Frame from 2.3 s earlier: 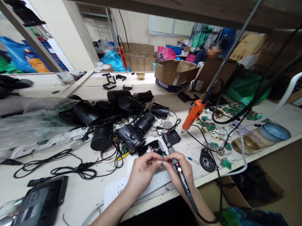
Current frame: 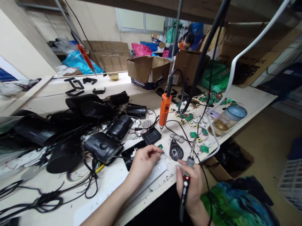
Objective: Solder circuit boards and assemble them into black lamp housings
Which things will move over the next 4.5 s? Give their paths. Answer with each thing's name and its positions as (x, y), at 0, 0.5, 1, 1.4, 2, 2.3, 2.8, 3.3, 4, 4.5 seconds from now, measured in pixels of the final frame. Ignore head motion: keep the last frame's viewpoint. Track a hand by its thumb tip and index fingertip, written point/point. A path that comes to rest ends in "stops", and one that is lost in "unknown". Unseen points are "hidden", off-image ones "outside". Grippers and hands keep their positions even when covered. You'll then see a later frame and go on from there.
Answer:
soldering iron: (186, 182) (174, 171) (202, 194) (207, 194) (202, 192) (201, 191) (200, 192) (200, 189) (200, 189) (196, 193)
left hand: (161, 154)/(162, 153) (164, 155)/(168, 157) (172, 151)/(171, 156) (172, 153)/(170, 157) stops
right hand: (179, 166)/(180, 164) (170, 161)/(167, 158) (193, 183)/(189, 173) (195, 183)/(190, 172) (191, 180)/(186, 169) (190, 180)/(186, 169) (189, 181)/(184, 171) (190, 178)/(184, 169) (189, 177)/(188, 174) (188, 182)/(185, 179)

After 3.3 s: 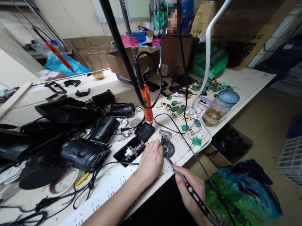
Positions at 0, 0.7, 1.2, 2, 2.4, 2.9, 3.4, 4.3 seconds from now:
soldering iron: (190, 188) (190, 187) (185, 192) (194, 183) stops
right hand: (179, 176)/(173, 168) (179, 175)/(178, 171) (178, 181)/(174, 178) (181, 173)/(180, 172) stops

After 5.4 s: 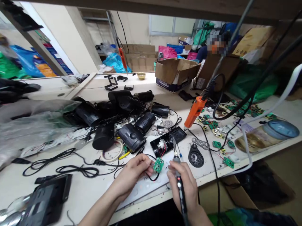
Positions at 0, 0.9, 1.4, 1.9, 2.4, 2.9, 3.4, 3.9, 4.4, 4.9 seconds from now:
soldering iron: (180, 185) (182, 176) (184, 178) (181, 178) (177, 180) (180, 179) (180, 179) (180, 179) (180, 178) (199, 203)
small green circuit board: (159, 165) (165, 158) (166, 158) (165, 158) (163, 159) (164, 159) (164, 159) (164, 159) (165, 160) (161, 155)
left hand: (153, 160)/(150, 165) (163, 167)/(159, 167) (164, 166)/(160, 163) (166, 167)/(159, 165) (165, 167)/(157, 166) (165, 166)/(158, 164) (166, 168)/(159, 167) (166, 168)/(159, 167) (165, 168)/(164, 162) (160, 162)/(160, 157)
right hand: (172, 172)/(169, 163) (172, 159)/(171, 152) (173, 158)/(171, 152) (173, 159)/(170, 154) (170, 160)/(166, 154) (172, 160)/(169, 154) (171, 160)/(168, 154) (171, 161)/(168, 155) (171, 160)/(169, 154) (189, 196)/(181, 186)

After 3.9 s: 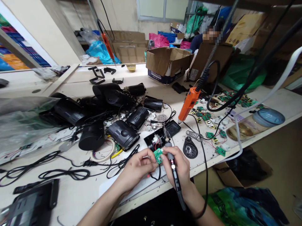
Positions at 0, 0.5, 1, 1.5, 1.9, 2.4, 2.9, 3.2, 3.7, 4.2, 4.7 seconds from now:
soldering iron: (175, 174) (175, 173) (194, 195) (189, 196) (188, 199) (187, 199) (188, 196) (185, 201) (189, 203) (192, 203) (190, 200)
left hand: (161, 164)/(153, 163) (160, 163)/(159, 158) (155, 158)/(155, 153) stops
right hand: (165, 156)/(162, 150) (166, 155)/(163, 150) (184, 189)/(176, 180) (177, 192)/(170, 183) (177, 192)/(169, 185) (177, 192)/(169, 185) (177, 191)/(170, 184) (175, 193)/(167, 187) (178, 195)/(170, 189) (181, 195)/(173, 189) (179, 193)/(172, 187)

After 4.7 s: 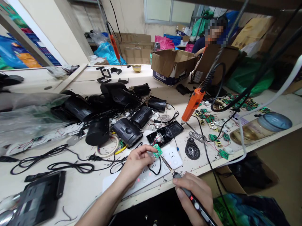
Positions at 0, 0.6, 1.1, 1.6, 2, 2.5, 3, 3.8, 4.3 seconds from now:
soldering iron: (192, 198) (189, 193) (254, 177) (224, 162) (222, 158) stops
white power strip: (144, 173) (144, 173) (144, 173) (144, 173) (143, 175) (138, 176) stops
black power cord with plug: (121, 162) (121, 162) (121, 162) (121, 162) (121, 162) (122, 158) (122, 156) (160, 148) (157, 152)
left hand: (156, 157)/(156, 152) (153, 157)/(156, 152) (153, 156)/(153, 152) (153, 157)/(153, 152) (152, 153)/(150, 140) (114, 156)/(115, 155) (100, 159)/(104, 161) (155, 164)/(151, 167) (132, 165)/(131, 169)
right hand: (180, 191)/(174, 185) (181, 187)/(172, 181) (227, 159)/(222, 153) (202, 145)/(211, 140) (177, 167)/(177, 166) (151, 154)/(149, 157) (150, 138)/(153, 141) (174, 151)/(175, 158) (168, 158)/(168, 160)

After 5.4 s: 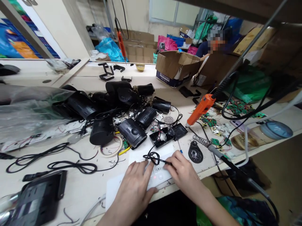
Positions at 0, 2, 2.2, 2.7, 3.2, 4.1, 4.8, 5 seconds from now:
small green circuit board: hidden (150, 143) (150, 143) (151, 143) (150, 146) (135, 165) (141, 147) (141, 147)
open black lamp housing with LED lens: (162, 137) (162, 138) (163, 139) (162, 140) (162, 139) (157, 141) stops
black power cord with plug: (155, 158) (92, 187) stops
right hand: (167, 163)/(165, 165) (170, 141)/(165, 141) (171, 139)/(167, 139) (167, 143)/(168, 145) (167, 142)/(167, 145) (161, 151)/(159, 158) (161, 153)/(159, 159) (162, 154)/(159, 158)

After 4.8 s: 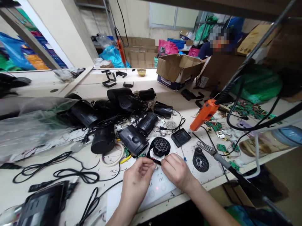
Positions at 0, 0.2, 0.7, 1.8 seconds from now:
soldering iron: (236, 173) (236, 173) (236, 173) (240, 178)
left hand: (154, 165)/(153, 164) (154, 165)/(154, 165) (157, 165)/(152, 162) (156, 165)/(149, 156)
right hand: (163, 163)/(161, 168) (164, 164)/(161, 168) (164, 165)/(162, 170) (223, 167)/(226, 157)

